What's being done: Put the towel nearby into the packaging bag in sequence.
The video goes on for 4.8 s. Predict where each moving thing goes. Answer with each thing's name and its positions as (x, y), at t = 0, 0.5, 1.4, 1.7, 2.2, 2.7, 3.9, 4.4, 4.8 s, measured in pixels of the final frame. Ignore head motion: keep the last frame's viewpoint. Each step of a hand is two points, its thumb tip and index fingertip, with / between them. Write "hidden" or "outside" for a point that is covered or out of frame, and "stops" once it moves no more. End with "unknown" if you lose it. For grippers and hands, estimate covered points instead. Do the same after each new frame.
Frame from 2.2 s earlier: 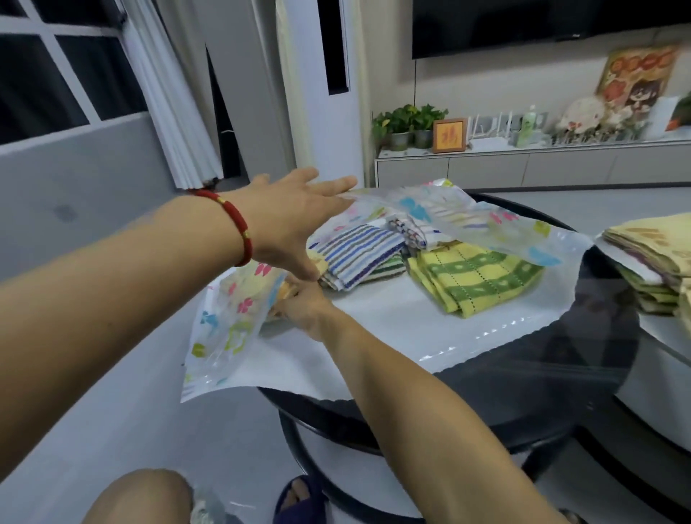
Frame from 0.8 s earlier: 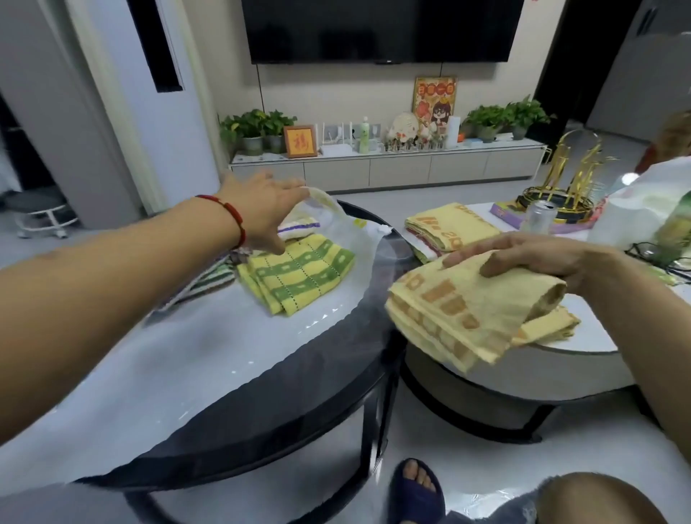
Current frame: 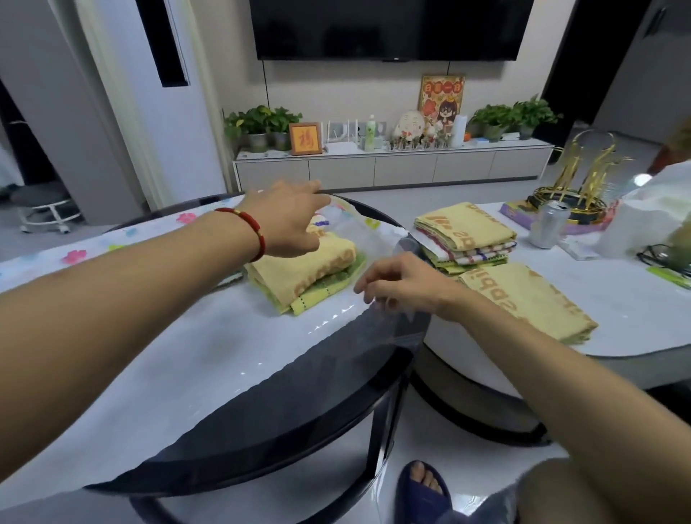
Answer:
clear flower-print packaging bag: (184, 319) (254, 297) (173, 319) (184, 303) (177, 318) (196, 309) (177, 307) (194, 315) (199, 309)
yellow lettered towel: (465, 225) (456, 225) (436, 309) (232, 294) (201, 311) (228, 341) stops
yellow lettered towel: (529, 300) (529, 300) (529, 300) (529, 300) (529, 300) (520, 310) (219, 324) (214, 306) (214, 306)
yellow lettered towel: hidden hidden hidden hidden hidden hidden (518, 326) (518, 326) (531, 318)
left hand: (313, 238)/(329, 197) (350, 232)/(361, 211) (183, 280)/(191, 233) (163, 233)/(166, 180) (165, 255)/(179, 208) (276, 287)/(293, 250) (197, 232)/(194, 187) (225, 256)/(232, 211) (297, 276)/(304, 238)
right hand: (371, 289)/(363, 293) (475, 228)/(482, 223) (434, 275)/(404, 265) (226, 316)/(236, 292) (187, 351)/(196, 343) (502, 289)/(505, 283) (242, 301)/(231, 273) (272, 324)/(268, 324) (476, 305)/(472, 309)

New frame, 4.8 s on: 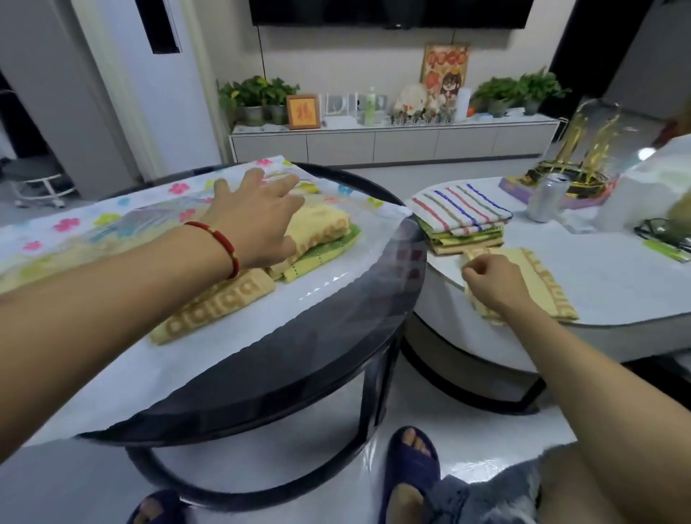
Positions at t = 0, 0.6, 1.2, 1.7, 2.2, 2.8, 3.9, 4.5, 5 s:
clear flower-print packaging bag: (189, 270) (202, 263) (171, 275) (158, 261) (160, 256) (160, 272) (227, 246) (179, 272) (175, 256)
yellow lettered towel: (520, 283) (500, 290) (341, 335) (51, 319) (60, 322) (131, 343) stops
white towel with colored stripes: (459, 206) (459, 206) (459, 206) (459, 206) (459, 206) (459, 206) (456, 213) (296, 310) (105, 297)
left hand: (287, 239)/(295, 202) (276, 254)/(291, 228) (66, 308)/(88, 235) outside/(26, 183) outside/(56, 203) (212, 269)/(240, 212) (284, 225)/(302, 177) (143, 221)/(153, 156) (111, 199)/(124, 138)
right hand: (468, 273)/(464, 278) (505, 292)/(509, 268) (359, 297)/(334, 272) (55, 368)/(81, 339) (84, 345)/(83, 328) (342, 296)/(342, 302) (464, 212)/(468, 191) (305, 266)/(285, 253) (119, 331)/(102, 301)

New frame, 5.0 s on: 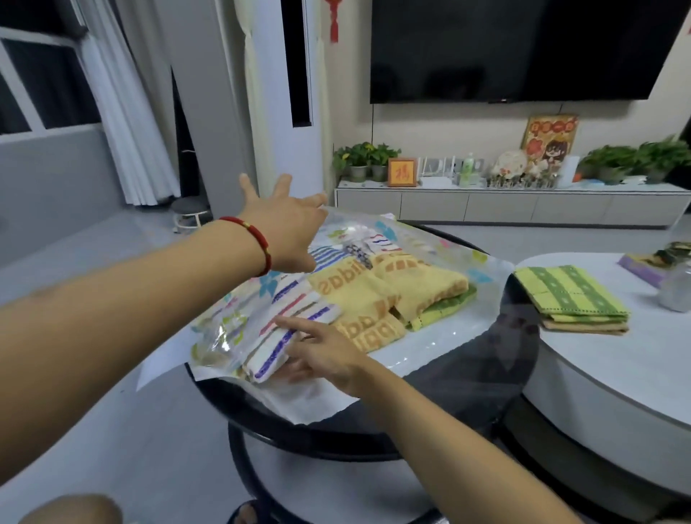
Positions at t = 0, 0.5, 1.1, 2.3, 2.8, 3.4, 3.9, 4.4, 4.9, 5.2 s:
clear flower-print packaging bag: (340, 303) (334, 307) (389, 301) (337, 308) (330, 306) (378, 292) (370, 302) (343, 321) (334, 311) (328, 316)
white towel with colored stripes: (283, 324) hidden hidden (231, 320) stops
green and yellow checked towel: (569, 292) (569, 292) (562, 286) (368, 266) (374, 268) (379, 270) stops
tan towel: (583, 325) (583, 325) (583, 325) (583, 325) (583, 325) (560, 299) (595, 337) (504, 398) (338, 293) (350, 283)
left hand: (312, 257)/(322, 214) (415, 289)/(427, 263) (457, 276)/(470, 253) (341, 245)/(361, 189) (408, 285)/(424, 256) (450, 286)/(466, 256) (435, 291)/(445, 277) (331, 276)/(328, 237) (337, 268)/(342, 233) (341, 298)/(371, 261)
right hand: (288, 353)/(276, 326) (560, 317)/(549, 319) (565, 292)/(584, 285) (398, 283)/(391, 277) (542, 312)/(534, 319) (580, 297)/(597, 290) (607, 347)/(626, 325) (524, 358)/(491, 333) (326, 320)/(338, 282) (316, 323)/(331, 289)

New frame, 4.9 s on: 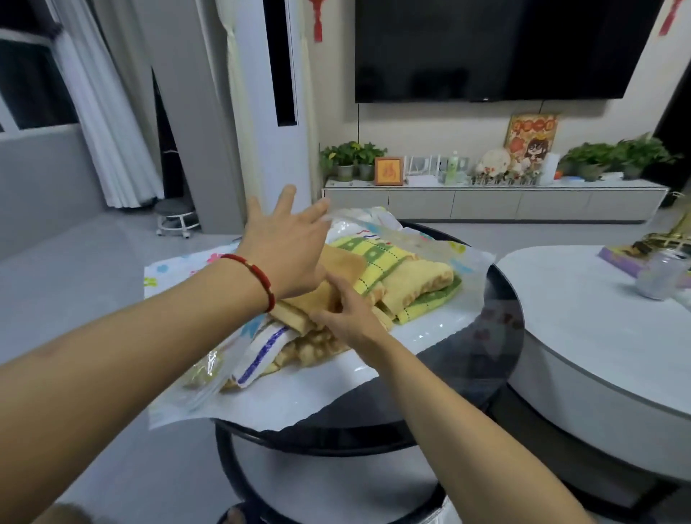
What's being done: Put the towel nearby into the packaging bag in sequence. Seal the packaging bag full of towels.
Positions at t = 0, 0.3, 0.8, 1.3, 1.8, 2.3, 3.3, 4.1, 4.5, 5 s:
clear flower-print packaging bag: (318, 303) (313, 308) (303, 295) (320, 315) (310, 314) (318, 318) (334, 316) (316, 320) stops
tan towel: (324, 286) (336, 277) (294, 291) stops
left hand: (321, 259)/(326, 224) (325, 289)/(355, 251) (323, 315)/(344, 272) (332, 385)/(355, 340) (328, 396)/(324, 394) (547, 365)/(531, 331) (507, 359)/(501, 359) (430, 368)/(424, 372) (365, 382)/(357, 382) (310, 388)/(301, 386)
right hand: (312, 314)/(324, 275) (302, 318)/(317, 283) (372, 307)/(375, 283) (399, 372)/(425, 359) (445, 377)/(442, 366) (530, 337)/(535, 341) (531, 330)/(535, 342) (454, 379)/(440, 346) (484, 379)/(454, 363) (363, 387)/(345, 377)

